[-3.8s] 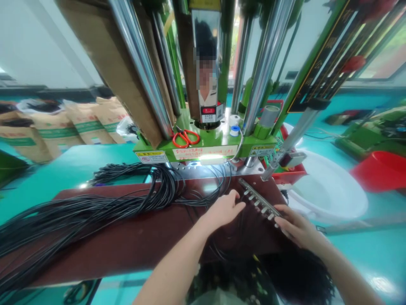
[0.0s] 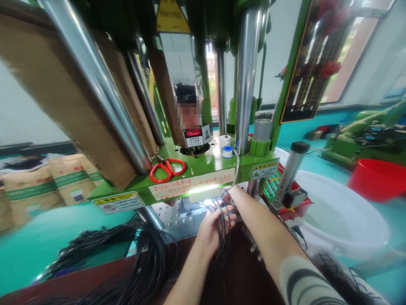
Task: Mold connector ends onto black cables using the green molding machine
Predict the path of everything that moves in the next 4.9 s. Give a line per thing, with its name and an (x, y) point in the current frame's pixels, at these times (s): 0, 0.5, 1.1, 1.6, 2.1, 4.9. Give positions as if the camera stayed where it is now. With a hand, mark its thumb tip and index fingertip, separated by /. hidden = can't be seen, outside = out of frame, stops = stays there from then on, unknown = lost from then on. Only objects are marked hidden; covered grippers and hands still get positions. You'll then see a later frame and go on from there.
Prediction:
metal connector fixture bar: hidden hidden (209, 205) (237, 210) (240, 217) (248, 221)
small bunch of black cables: (223, 229) (224, 244) outside (18, 290) hidden hidden
left hand: (222, 209)/(222, 201) (219, 210)/(225, 210) outside (19, 260)/(13, 279) unknown

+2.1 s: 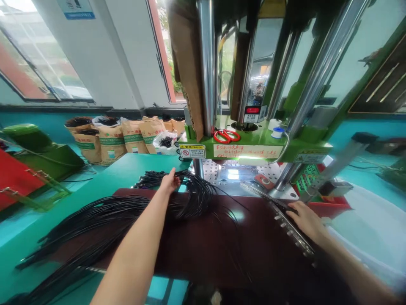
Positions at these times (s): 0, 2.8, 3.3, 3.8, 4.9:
metal connector fixture bar: (268, 197) (274, 203) (274, 203) hidden hidden
small bunch of black cables: (232, 233) hidden (247, 197) stops

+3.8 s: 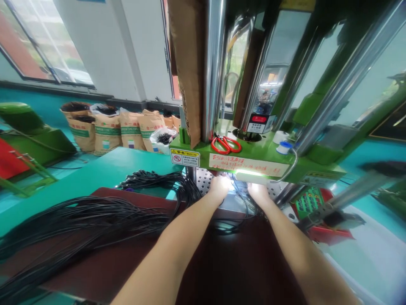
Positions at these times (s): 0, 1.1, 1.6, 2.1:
left hand: (225, 183)/(226, 178) (232, 180)/(232, 179) (236, 180)/(236, 182) (237, 181)/(235, 177)

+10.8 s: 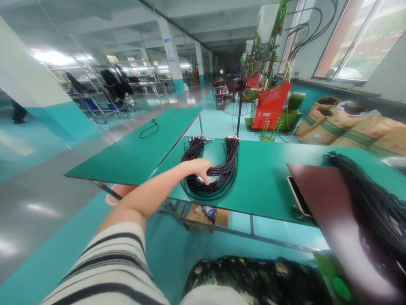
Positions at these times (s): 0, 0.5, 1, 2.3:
large black cable bundle with metal plugs: (217, 171) (214, 181) (215, 168) (211, 164)
left hand: (207, 183)/(208, 173) (205, 189)/(208, 182) (205, 176)/(207, 174) (204, 171)/(206, 170)

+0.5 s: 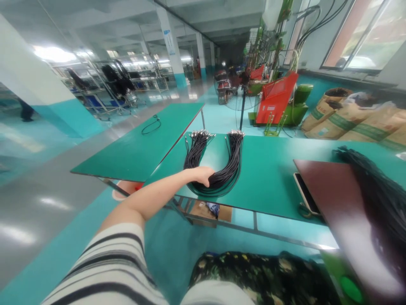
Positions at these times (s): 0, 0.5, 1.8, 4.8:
large black cable bundle with metal plugs: (217, 178) (218, 165) (213, 161) (398, 303)
left hand: (208, 186)/(211, 179) (208, 173)/(210, 171) (207, 168)/(209, 167) (314, 167)/(334, 168)

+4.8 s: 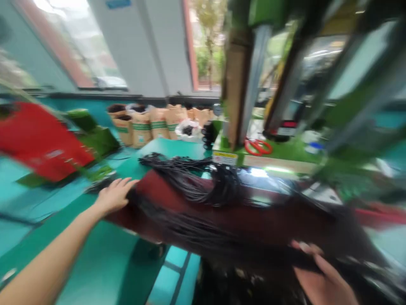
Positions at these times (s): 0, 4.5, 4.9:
large black cable bundle with metal plugs: (213, 237) (251, 239) (276, 242)
right hand: (314, 251)/(311, 246) (329, 274)/(319, 257) (385, 290)/(378, 271)

